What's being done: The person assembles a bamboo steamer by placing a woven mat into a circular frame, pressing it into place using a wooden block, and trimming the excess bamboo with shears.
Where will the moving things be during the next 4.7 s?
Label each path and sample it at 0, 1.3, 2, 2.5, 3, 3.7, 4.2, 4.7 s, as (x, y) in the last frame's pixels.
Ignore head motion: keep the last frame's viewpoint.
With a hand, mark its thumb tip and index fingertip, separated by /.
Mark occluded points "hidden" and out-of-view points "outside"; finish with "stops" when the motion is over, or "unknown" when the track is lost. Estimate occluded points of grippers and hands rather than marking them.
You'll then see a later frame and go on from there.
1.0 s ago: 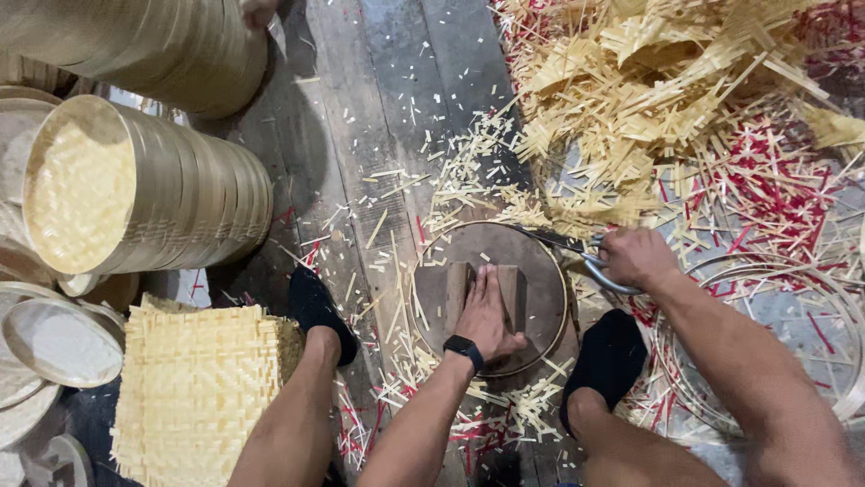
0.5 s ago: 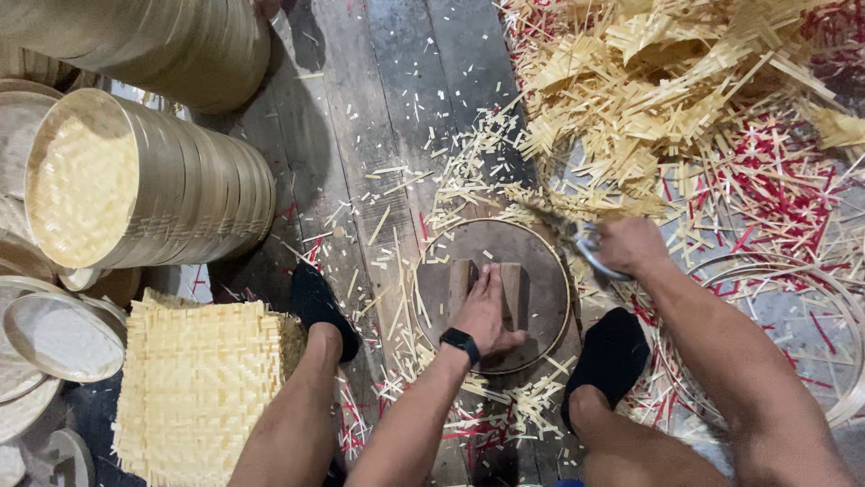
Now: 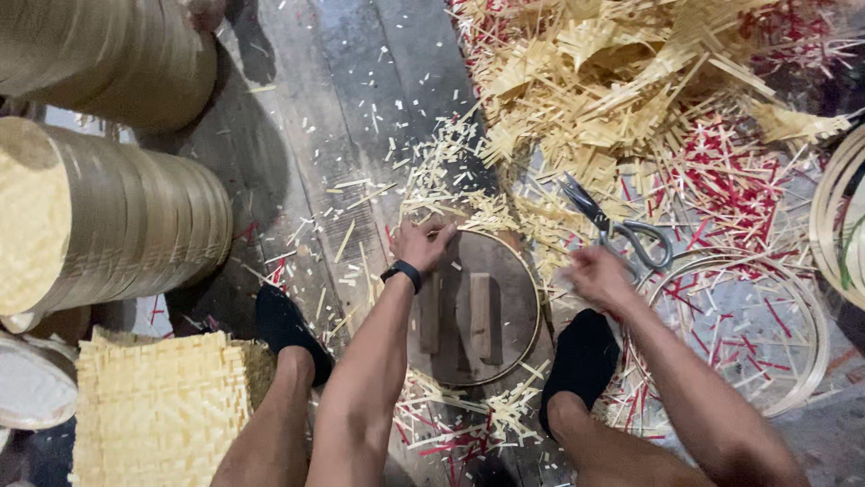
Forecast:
round wooden press block with two handles: (466, 308) (464, 305) (471, 299) (473, 267) (461, 255) (513, 263) (531, 290) (506, 264)
round woven bamboo steamer tray: (466, 308) (467, 302) (473, 295) (474, 265) (459, 252) (507, 230) (376, 241) (448, 273)
left hand: (453, 232)/(442, 226) (398, 288)/(392, 287) (407, 322)/(410, 329) (457, 335)/(454, 331) (427, 314)/(415, 289) (466, 284)/(457, 253) (274, 248)/(301, 259) (353, 257)/(362, 257)
right hand: (562, 273)/(575, 261) (537, 291)/(540, 293) (540, 277)/(541, 279) (543, 287)/(544, 295) (516, 268)/(526, 252) (515, 263)/(509, 245) (564, 268)/(529, 262) (547, 298)/(547, 304)

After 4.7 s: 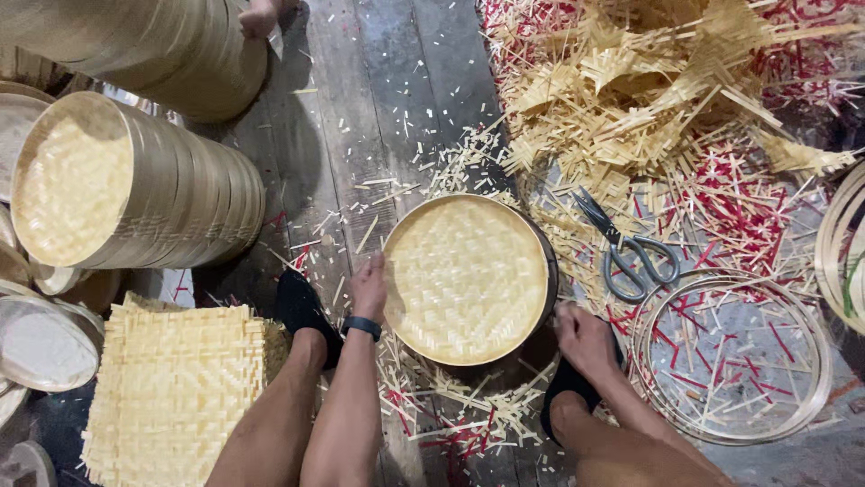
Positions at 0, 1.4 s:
round woven bamboo steamer tray: (465, 280) (59, 163)
left hand: (377, 253)/(385, 256) (157, 233)/(145, 201)
right hand: (560, 310)/(559, 317) (587, 303)/(592, 298)

